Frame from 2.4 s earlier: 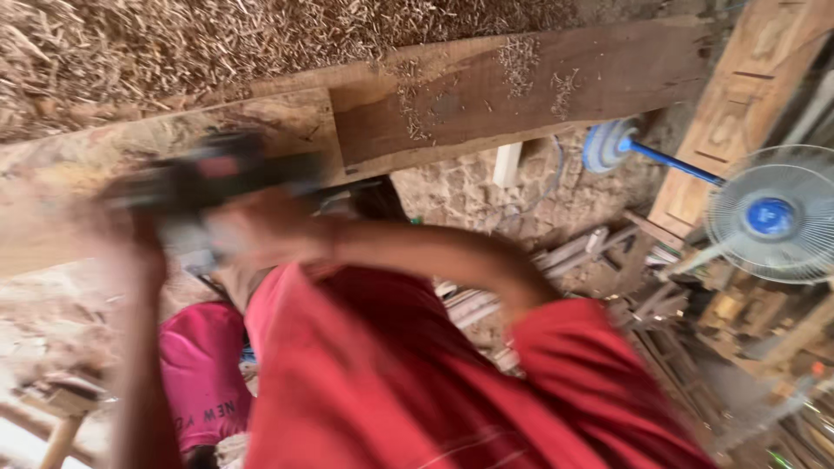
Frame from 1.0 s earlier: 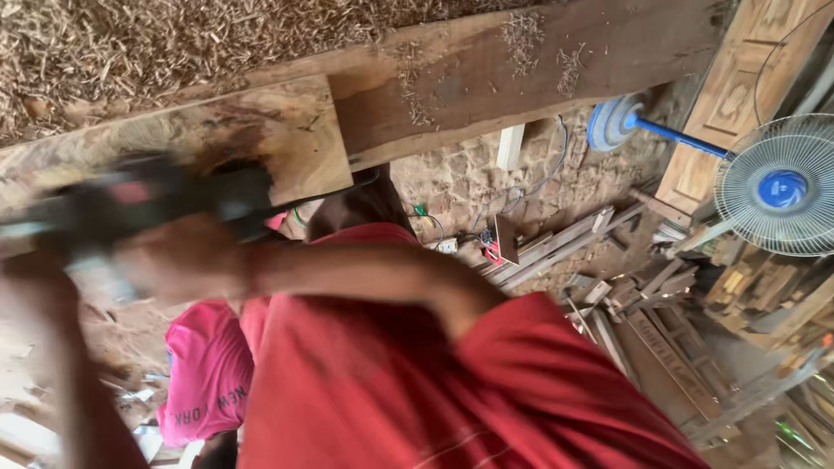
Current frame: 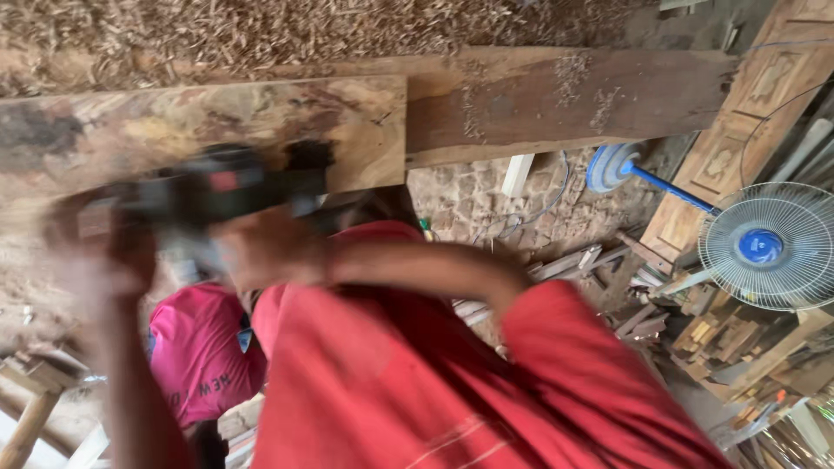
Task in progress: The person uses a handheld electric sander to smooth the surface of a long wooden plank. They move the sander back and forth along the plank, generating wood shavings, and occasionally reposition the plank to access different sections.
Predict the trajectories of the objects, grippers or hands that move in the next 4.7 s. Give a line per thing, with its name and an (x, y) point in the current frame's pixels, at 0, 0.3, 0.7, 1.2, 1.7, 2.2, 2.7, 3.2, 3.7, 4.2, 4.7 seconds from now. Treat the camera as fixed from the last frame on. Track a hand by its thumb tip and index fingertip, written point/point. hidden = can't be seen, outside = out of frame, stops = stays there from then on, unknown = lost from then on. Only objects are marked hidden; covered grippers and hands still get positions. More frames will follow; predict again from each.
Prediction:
dark green handheld electric planer: (212, 203) (169, 200) (425, 173) (197, 209) (127, 185) (328, 167) outside (39, 157) (370, 124) (24, 123) (201, 124)
left hand: (133, 219)/(124, 194) (97, 207)/(93, 197) (397, 188)/(396, 155) (142, 230)/(116, 206) unknown
right hand: (204, 274)/(213, 247) (177, 264)/(183, 244) (448, 212)/(453, 197) (211, 274)/(222, 247) (136, 256)/(145, 224) (355, 215)/(364, 201) outside (38, 234)/(41, 202) (408, 166)/(417, 147) (13, 226)/(45, 164) (199, 206)/(192, 155)

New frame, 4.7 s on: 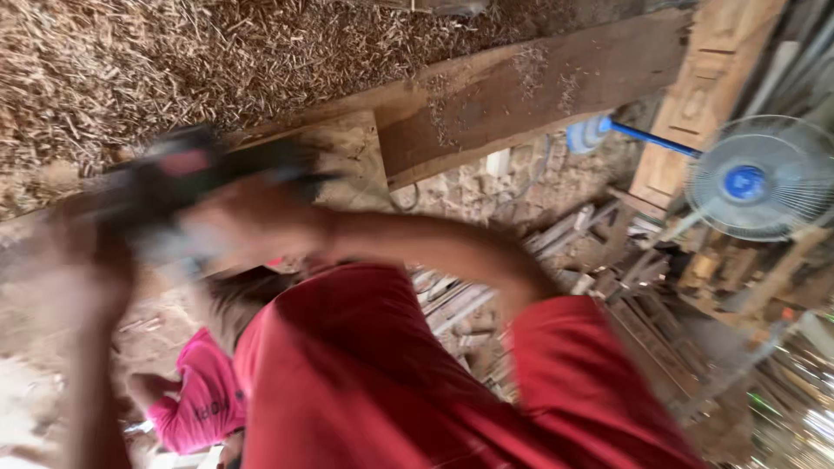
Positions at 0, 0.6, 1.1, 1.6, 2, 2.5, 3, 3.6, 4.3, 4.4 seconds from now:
dark green handheld electric planer: (185, 193) (355, 144) outside (251, 201) (387, 173) (101, 241) (151, 258) (352, 215) outside outside
left hand: (133, 240)/(95, 193) (330, 184)/(313, 132) unknown
right hand: (202, 277)/(185, 230) (393, 193)/(387, 169) (23, 362)/(24, 317) (274, 265)/(268, 243) (429, 214)/(424, 191) (127, 328)/(123, 287) (166, 324)/(164, 306) (385, 260)/(388, 242) outside outside

